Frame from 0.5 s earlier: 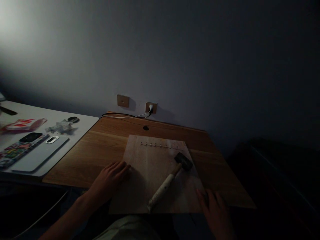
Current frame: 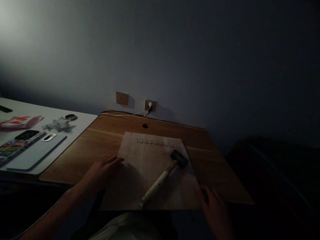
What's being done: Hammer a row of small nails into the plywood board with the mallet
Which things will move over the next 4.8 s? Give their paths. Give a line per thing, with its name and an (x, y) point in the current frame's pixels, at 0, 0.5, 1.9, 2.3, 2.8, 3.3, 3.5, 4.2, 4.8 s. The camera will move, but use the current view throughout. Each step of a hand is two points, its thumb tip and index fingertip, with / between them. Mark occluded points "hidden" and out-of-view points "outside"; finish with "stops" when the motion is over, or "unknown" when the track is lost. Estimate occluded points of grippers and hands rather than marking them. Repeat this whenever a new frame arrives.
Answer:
left hand: (119, 165)/(124, 162) (137, 142)/(142, 139) (141, 141)/(143, 142) (143, 132)/(142, 137) (144, 142)/(147, 142) (147, 141)/(147, 142) (148, 141)/(146, 142) (148, 136)/(146, 139) (146, 133)/(148, 138)
right hand: (199, 191)/(196, 188) (178, 144)/(178, 146) (170, 135)/(171, 139) (164, 138)/(167, 141) (167, 134)/(166, 139) (157, 143)/(158, 144) (157, 142)/(157, 142) (154, 144)/(152, 144) (148, 138)/(146, 138)

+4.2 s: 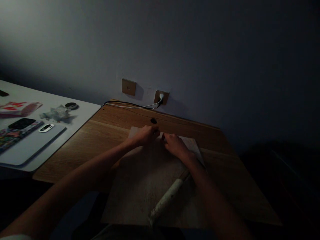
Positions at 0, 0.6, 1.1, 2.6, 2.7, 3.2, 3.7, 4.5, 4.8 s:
plywood board: (161, 174) (161, 174) (161, 174) (148, 171) (140, 169) (111, 163) (129, 171) (163, 184) (163, 184)
mallet with black head and white handle: (178, 183) (178, 183) (178, 183) (162, 179) (151, 176) (115, 166) (139, 175) (178, 195) (183, 197)
right hand: (163, 142)/(161, 142) (159, 136)/(155, 135) (156, 135)/(149, 129) (196, 181)/(194, 175) (186, 178)/(185, 171) (154, 177)/(154, 166) (179, 181)/(178, 173) (181, 198)/(177, 186) (183, 193)/(178, 190)

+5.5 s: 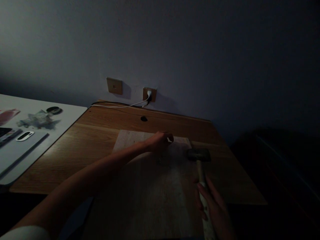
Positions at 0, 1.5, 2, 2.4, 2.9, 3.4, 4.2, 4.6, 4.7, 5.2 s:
mallet with black head and white handle: (202, 187) (200, 185) (197, 181) (193, 178) stops
left hand: (167, 143)/(171, 143) (178, 147)/(182, 143) stops
right hand: (197, 181)/(195, 176) (192, 175)/(193, 172) (190, 167)/(191, 173) (188, 167)/(188, 170) (187, 168)/(188, 167) (184, 169)/(183, 167) stops

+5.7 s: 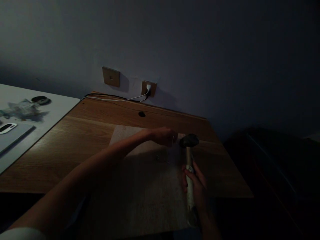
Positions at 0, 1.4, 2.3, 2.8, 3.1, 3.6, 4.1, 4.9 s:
mallet with black head and white handle: (190, 173) (189, 173) (182, 169) (181, 169) (182, 170) (185, 171) (184, 171) (177, 171)
left hand: (168, 145)/(174, 144) (167, 140)/(171, 141) (166, 140)/(173, 133) (166, 141)/(173, 134) (163, 142)/(166, 138) (160, 140)/(163, 143) (161, 138)/(163, 140) (159, 142)/(166, 134)
right hand: (184, 167)/(183, 164) (184, 167)/(182, 166) (176, 164)/(175, 161) (174, 165)/(172, 158) (175, 164)/(174, 162) (179, 164)/(178, 165) (179, 164)/(178, 162) (169, 164)/(168, 157)

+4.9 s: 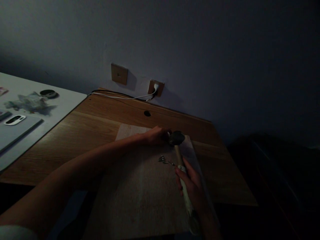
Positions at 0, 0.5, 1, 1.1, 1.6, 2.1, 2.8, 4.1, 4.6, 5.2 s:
mallet with black head and white handle: (182, 173) (191, 175) (198, 178) (198, 178) (193, 177) (182, 173) (178, 171) (184, 171) (186, 172) (187, 172)
left hand: (164, 142)/(171, 135) (168, 148)/(170, 145) (172, 154)/(175, 156) (169, 145)/(175, 146) (158, 138)/(162, 140) (158, 139)/(163, 138) (157, 141)/(165, 135) (162, 150)/(165, 145) (161, 160)/(162, 162) (151, 137)/(157, 137)
right hand: (175, 166)/(173, 159) (185, 165)/(184, 168) (193, 170)/(193, 167) (192, 170)/(192, 168) (186, 168)/(186, 173) (175, 165)/(172, 159) (171, 162)/(170, 154) (178, 164)/(175, 158) (179, 164)/(177, 158) (179, 163)/(178, 156)

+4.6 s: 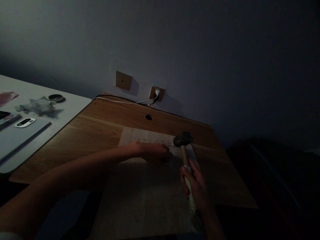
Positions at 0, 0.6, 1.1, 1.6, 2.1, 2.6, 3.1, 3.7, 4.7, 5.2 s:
mallet with black head and white handle: (187, 173) (188, 174) (184, 173) (170, 169) (169, 169) (176, 171) (177, 171) (177, 172) (167, 168) (165, 168)
left hand: (163, 162)/(164, 164) (153, 140)/(158, 140) (153, 142)/(157, 142) (153, 142)/(158, 137) (151, 141)/(155, 135) (153, 155)/(154, 154) (155, 153)/(155, 154) (149, 140)/(150, 143) (149, 141)/(154, 135) (149, 142)/(154, 134)
right hand: (181, 165)/(178, 160) (181, 164)/(179, 158) (176, 165)/(174, 166) (164, 162)/(163, 153) (162, 163)/(162, 153) (169, 165)/(168, 157) (170, 165)/(168, 159) (170, 165)/(169, 158) (160, 162)/(158, 155) (158, 162)/(157, 153)

